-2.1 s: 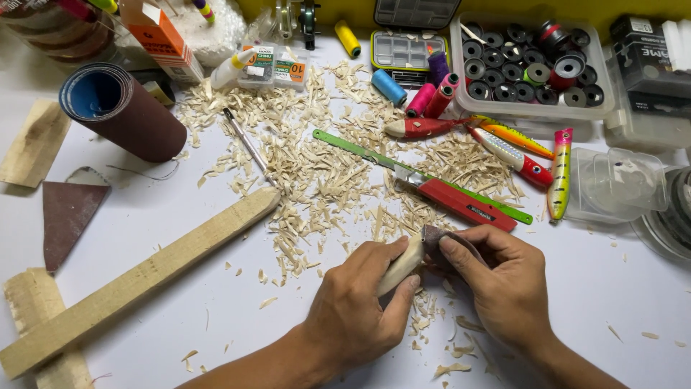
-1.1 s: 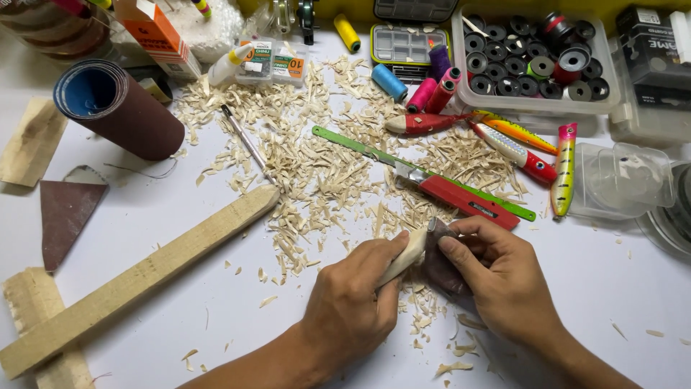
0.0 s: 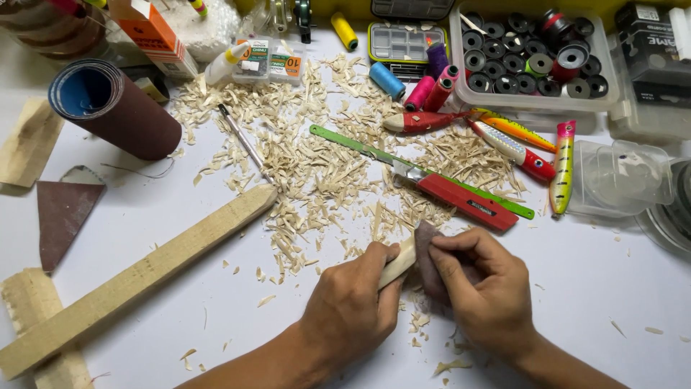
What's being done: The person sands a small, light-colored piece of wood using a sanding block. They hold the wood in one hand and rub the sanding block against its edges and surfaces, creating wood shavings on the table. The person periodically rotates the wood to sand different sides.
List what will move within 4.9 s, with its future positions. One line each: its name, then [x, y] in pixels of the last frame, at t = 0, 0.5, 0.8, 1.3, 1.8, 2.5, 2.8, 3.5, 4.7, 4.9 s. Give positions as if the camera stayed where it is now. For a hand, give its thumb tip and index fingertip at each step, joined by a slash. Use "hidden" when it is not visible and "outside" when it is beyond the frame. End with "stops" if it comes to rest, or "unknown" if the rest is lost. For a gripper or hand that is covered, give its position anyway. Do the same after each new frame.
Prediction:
small carved light wood piece: [396, 264] [396, 264] [398, 262] [396, 265] [391, 258] [396, 258] [389, 267] [394, 266] [391, 277] [402, 266]
folded maroon sandpaper (sanding block): [430, 260] [429, 255] [433, 251] [426, 254] [432, 253] [435, 234] [426, 245] [431, 240] [413, 246] [434, 232]
left hand: [392, 276]/[394, 258] [396, 274]/[396, 255] [395, 277]/[397, 252] [397, 274]/[403, 260] [389, 271]/[398, 235] [391, 273]/[400, 234] [389, 275]/[397, 238] [397, 273]/[407, 241] stops
right hand: [439, 253]/[438, 248] [436, 248]/[427, 238] [439, 241]/[430, 225] [432, 249]/[420, 234] [416, 278]/[417, 224] [431, 257]/[423, 215] [425, 267]/[414, 226] [419, 273]/[422, 224] [423, 279]/[414, 236] [434, 261]/[428, 218]

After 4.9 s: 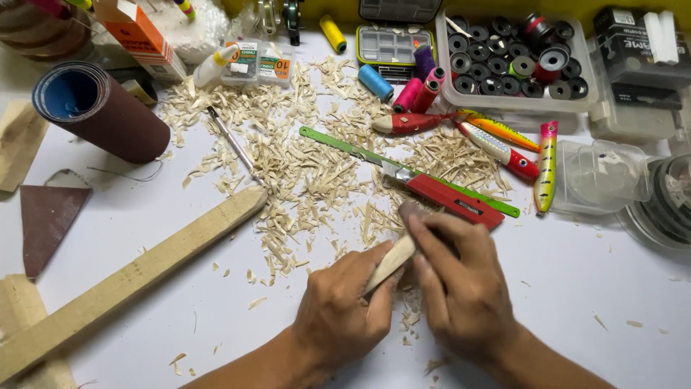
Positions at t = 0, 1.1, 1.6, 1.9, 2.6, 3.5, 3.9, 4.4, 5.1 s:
small carved light wood piece: [390, 264] [380, 262] [384, 261] [385, 259] [383, 277] [381, 275] [377, 273] [382, 277] [381, 260]
folded maroon sandpaper (sanding block): [421, 229] [415, 230] [427, 222] [434, 226] [425, 250] [412, 247] [407, 262] [415, 255] [440, 243]
left hand: [391, 271]/[396, 242] [390, 265]/[391, 239] [388, 270]/[386, 241] [394, 269]/[389, 239] [392, 285]/[402, 259] [388, 286]/[383, 274] [384, 285]/[376, 271] [391, 290]/[385, 278] [375, 262]/[375, 285]
right hand: [421, 258]/[415, 215] [414, 260]/[408, 223] [424, 255]/[417, 213] [429, 255]/[423, 215] [418, 282]/[407, 249] [418, 295]/[421, 238] [411, 308]/[417, 250] [415, 295]/[425, 236] [447, 278]/[472, 222]

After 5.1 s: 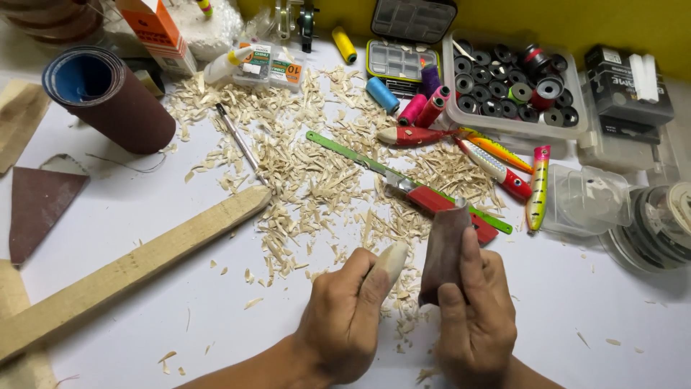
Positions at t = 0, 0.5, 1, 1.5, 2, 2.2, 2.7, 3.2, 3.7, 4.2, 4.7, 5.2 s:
small carved light wood piece: [388, 267] [392, 276] [384, 285] [397, 273] [397, 271] [393, 273] [394, 277] [398, 275] [400, 275] [397, 274] stops
folded maroon sandpaper (sanding block): [445, 254] [421, 266] [405, 276] [425, 260] [425, 252] [418, 267] [417, 267] [430, 253] [439, 245] [433, 252] [425, 260] [426, 265]
left hand: [382, 269]/[380, 291] [382, 270]/[371, 303] [380, 269]/[369, 302] [382, 271]/[373, 304] [385, 272]/[370, 303] [382, 273]/[375, 303] [386, 275]/[372, 305] stops
right hand: [451, 289]/[477, 236] [416, 297]/[430, 255] [402, 310]/[411, 264] [419, 291]/[431, 242] [423, 283]/[437, 234] [416, 293]/[426, 249] [414, 298]/[426, 256] [424, 282]/[435, 241] [429, 273]/[445, 231] [421, 283]/[431, 242] [411, 295]/[422, 252] [409, 302]/[421, 260]

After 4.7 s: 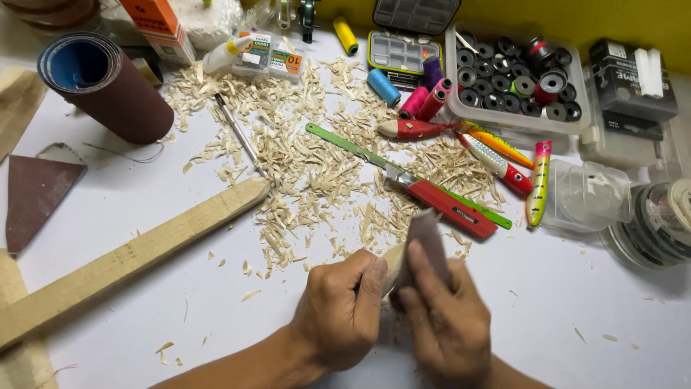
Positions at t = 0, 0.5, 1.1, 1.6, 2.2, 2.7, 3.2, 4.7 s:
folded maroon sandpaper (sanding block): [422, 255] [423, 260] [433, 246] [434, 242] [419, 266] [417, 267] [423, 263] [426, 259]
right hand: [409, 290]/[420, 247] [407, 296]/[418, 255] [419, 277]/[427, 240] [421, 272]/[427, 233] [401, 305]/[406, 266] [400, 307]/[405, 266] [405, 300]/[413, 259] [411, 295]/[415, 257]

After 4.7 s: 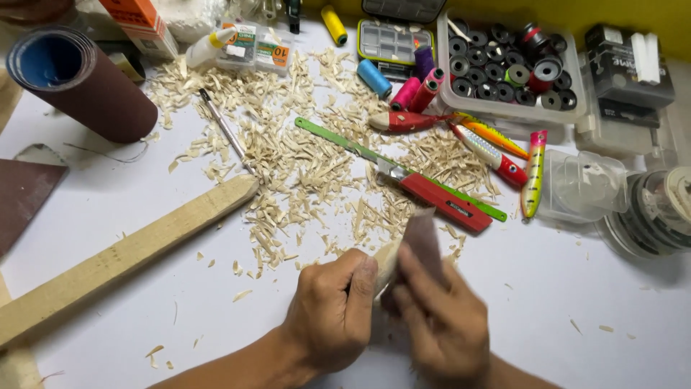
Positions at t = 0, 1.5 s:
right hand: [404, 291]/[407, 252] [413, 274]/[412, 239]

